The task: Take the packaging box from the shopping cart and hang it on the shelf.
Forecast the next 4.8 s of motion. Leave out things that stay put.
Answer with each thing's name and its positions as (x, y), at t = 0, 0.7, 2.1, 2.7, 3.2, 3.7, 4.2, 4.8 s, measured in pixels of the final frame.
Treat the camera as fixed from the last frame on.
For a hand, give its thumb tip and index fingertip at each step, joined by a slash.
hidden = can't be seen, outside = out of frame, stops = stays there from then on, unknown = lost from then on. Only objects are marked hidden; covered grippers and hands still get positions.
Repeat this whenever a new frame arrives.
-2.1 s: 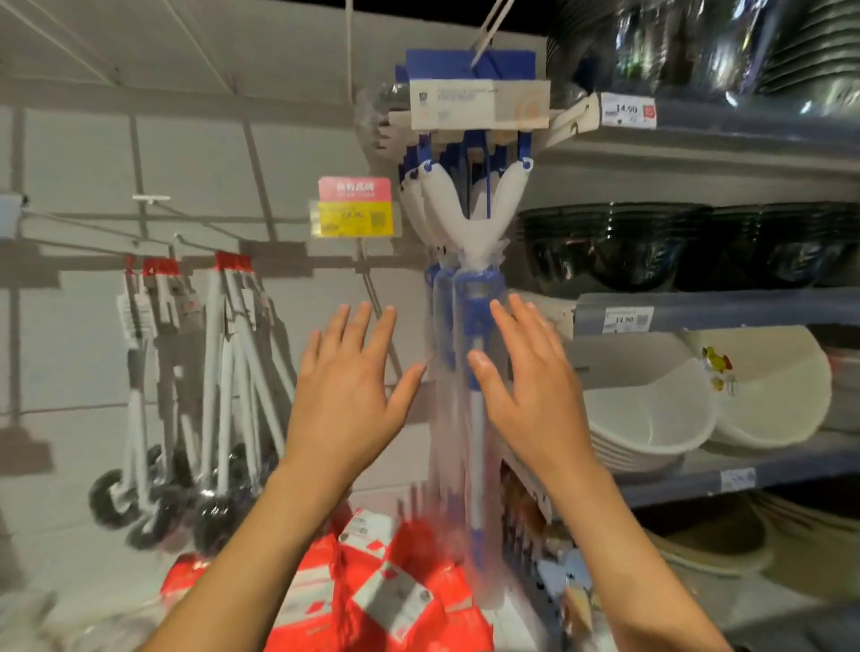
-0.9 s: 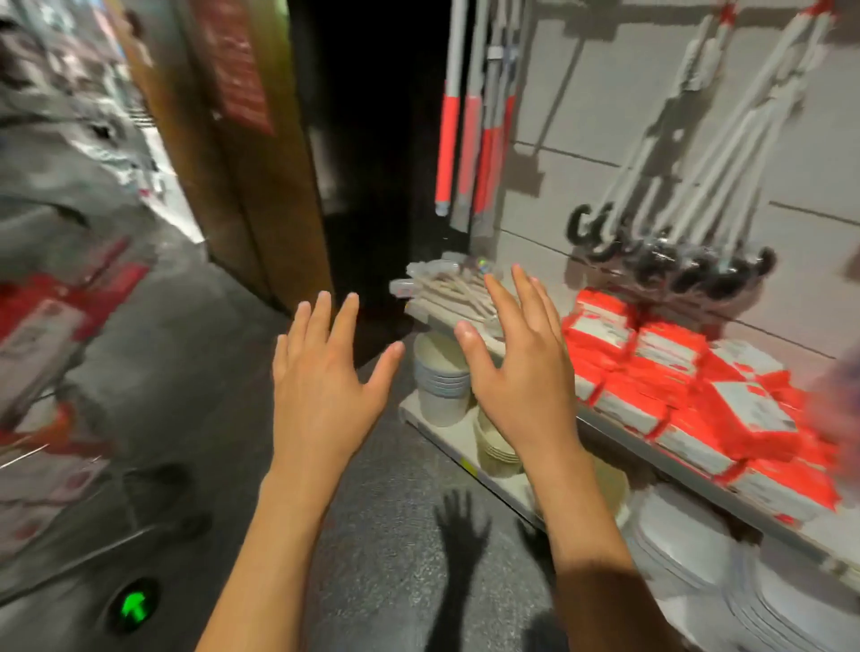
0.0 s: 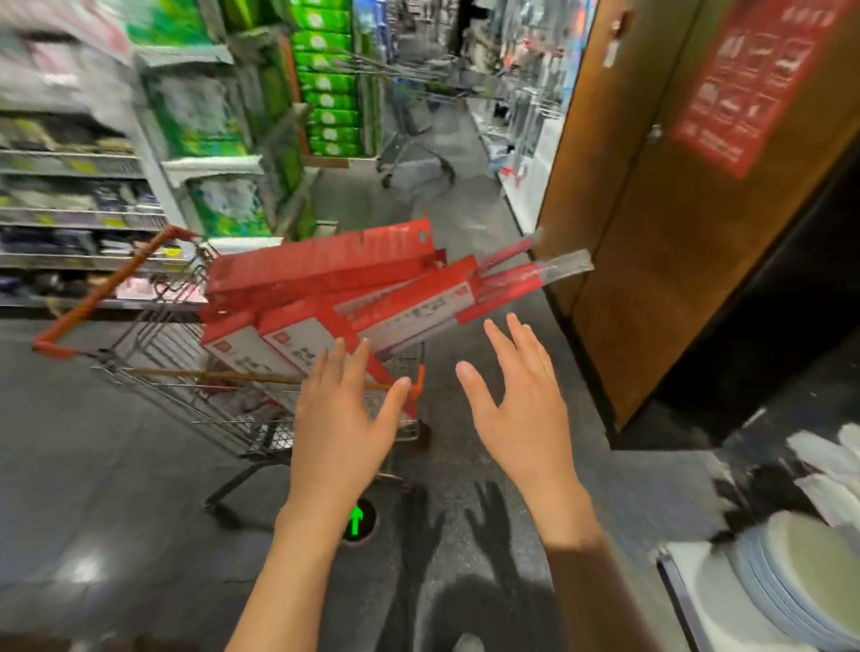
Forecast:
red and white mop box: (320, 350) (315, 326) (337, 276) (366, 204) (484, 263) (751, 623) outside outside
left hand: (405, 377)/(364, 334) (283, 297)/(261, 305) (308, 236)/(302, 219) (356, 135)/(347, 114) (478, 158)/(486, 139) outside/(848, 456) unknown
right hand: (464, 363)/(486, 315) (318, 297)/(330, 264) (334, 248)/(358, 218) (380, 123)/(431, 81) (559, 88)/(553, 80) outside unknown

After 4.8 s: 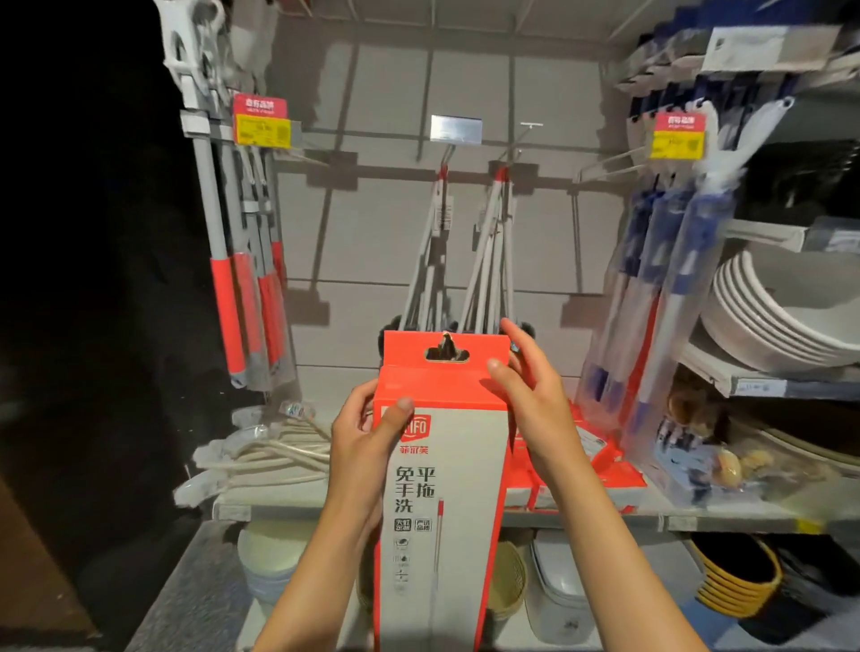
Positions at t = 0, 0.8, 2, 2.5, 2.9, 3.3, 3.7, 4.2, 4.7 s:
red and white mop box: (439, 504) (366, 325) (236, 272) (256, 252) (261, 248) (273, 256) (287, 263) (307, 260) (306, 267)
left hand: (413, 399)/(399, 382) (329, 269)/(324, 279) (222, 192)/(237, 193) (234, 171)/(248, 172) (241, 172)/(252, 172) (261, 180)/(270, 181) (273, 179)/(282, 181) (292, 211)/(293, 208) (291, 230)/(300, 235)
right hand: (483, 364)/(495, 322) (378, 304)/(389, 270) (290, 213)/(297, 189) (298, 191)/(311, 170) (301, 189)/(314, 172) (310, 194)/(324, 178) (321, 193)/(329, 178) (331, 196)/(341, 183) (334, 260)/(347, 240)

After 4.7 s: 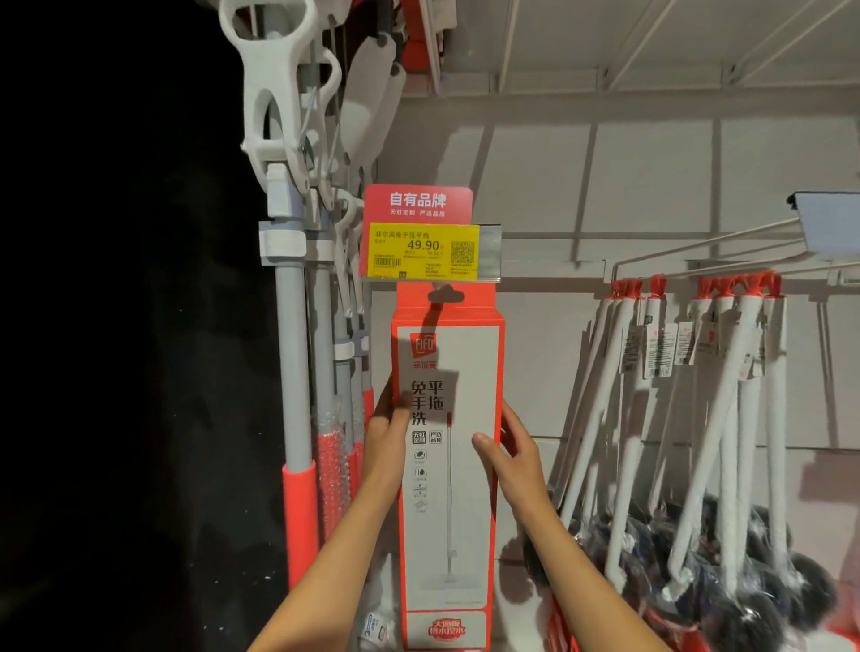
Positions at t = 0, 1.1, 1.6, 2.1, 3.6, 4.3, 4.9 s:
red and white mop box: (447, 470) (452, 460) (451, 441) (450, 433) outside stops
right hand: (475, 435)/(490, 396) (473, 400)/(487, 380) (471, 400)/(483, 377) (475, 409)/(479, 388) unknown

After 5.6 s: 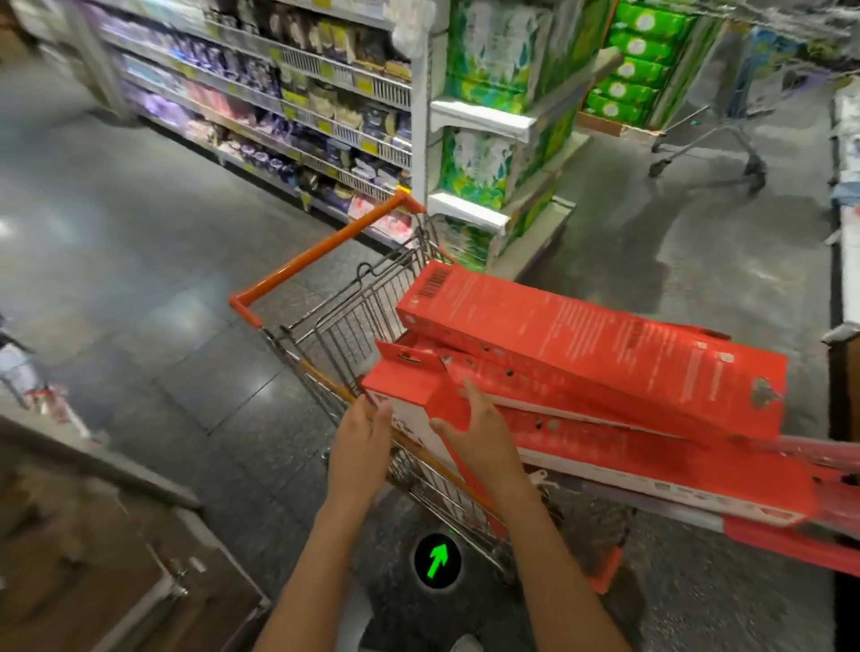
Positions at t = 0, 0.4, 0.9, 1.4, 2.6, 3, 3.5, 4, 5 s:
red and white mop box: (419, 417) (417, 416) (432, 421) (460, 410) outside outside hidden hidden hidden
left hand: (387, 400)/(384, 402) (379, 371)/(378, 370) (393, 370)/(389, 370) (414, 355)/(405, 338) unknown
right hand: (428, 421)/(461, 372) (408, 415)/(447, 366) (425, 425)/(455, 371) (463, 398)/(510, 349) unknown

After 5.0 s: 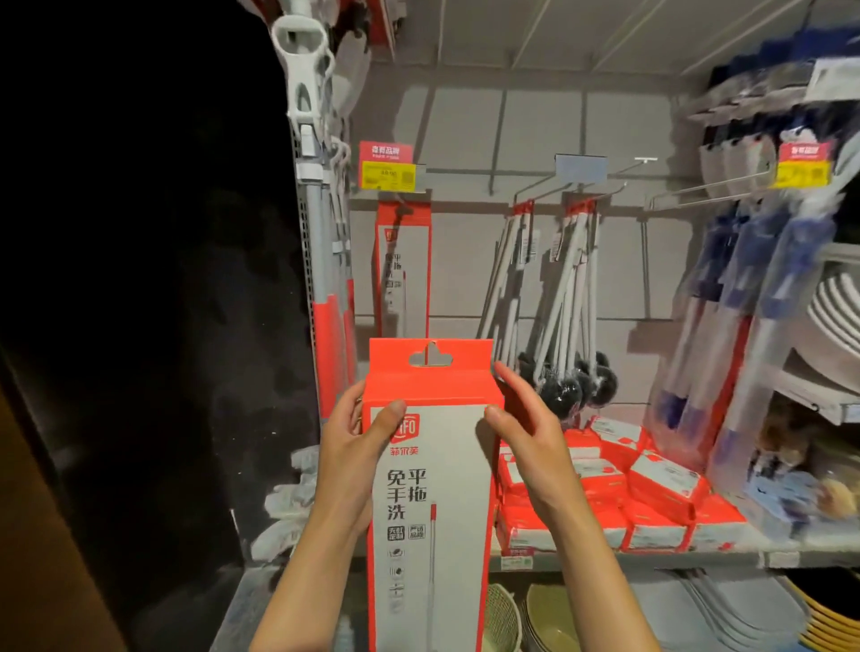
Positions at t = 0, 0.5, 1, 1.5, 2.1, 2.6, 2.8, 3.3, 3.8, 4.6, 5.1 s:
red and white mop box: (430, 508) (438, 399) (419, 351) (389, 318) (391, 306) (399, 308) (402, 309) (404, 307) (404, 318) (401, 329) (403, 320)
left hand: (405, 403)/(389, 377) (411, 305)/(401, 303) (394, 290)/(379, 274) (363, 248)/(360, 236) (365, 230)/(362, 215) (377, 236)/(374, 223) (377, 234)/(378, 222) (382, 237)/(374, 233) (382, 284)/(387, 290) (382, 312)/(386, 305) (384, 306)/(387, 306)
right hand: (482, 411)/(492, 363) (465, 352)/(474, 315) (444, 308)/(452, 278) (418, 266)/(428, 243) (419, 245)/(432, 224) (424, 247)/(432, 228) (425, 244)/(432, 226) (423, 245)/(430, 229) (422, 265)/(433, 245) (421, 319)/(429, 303) (421, 310)/(429, 295)

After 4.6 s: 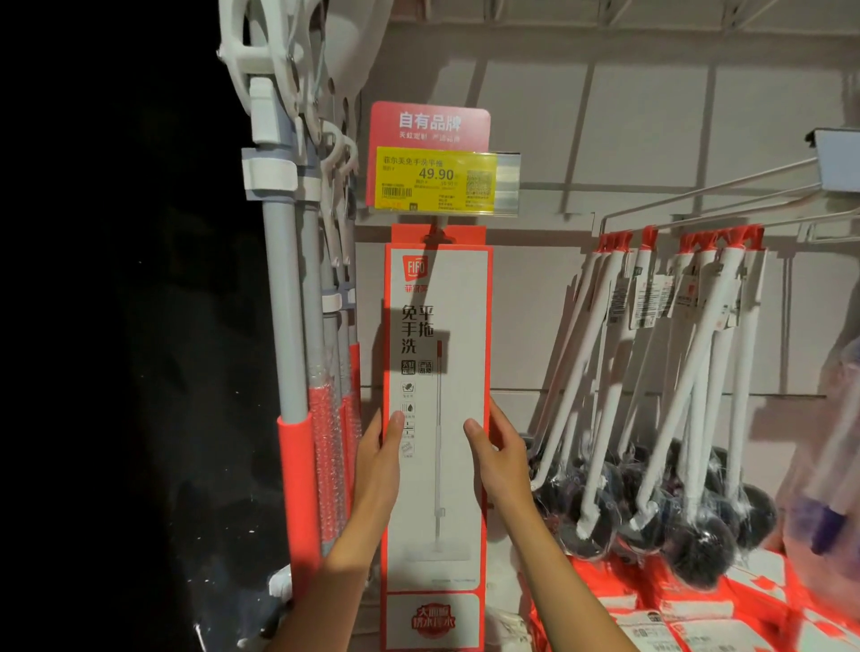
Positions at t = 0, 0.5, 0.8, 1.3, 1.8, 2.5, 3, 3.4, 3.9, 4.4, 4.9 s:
red and white mop box: (435, 441) (435, 417) (436, 402) (435, 377) (432, 383) (432, 383) (432, 383) hidden hidden hidden hidden
left hand: (404, 413)/(409, 397) (405, 395)/(410, 390) (406, 399)/(409, 394) (400, 414)/(407, 405) (393, 529)/(389, 487) outside unknown
right hand: (467, 422)/(478, 391) (465, 401)/(475, 374) (462, 405)/(472, 380) (469, 424)/(468, 406) (459, 535)/(472, 494) outside unknown

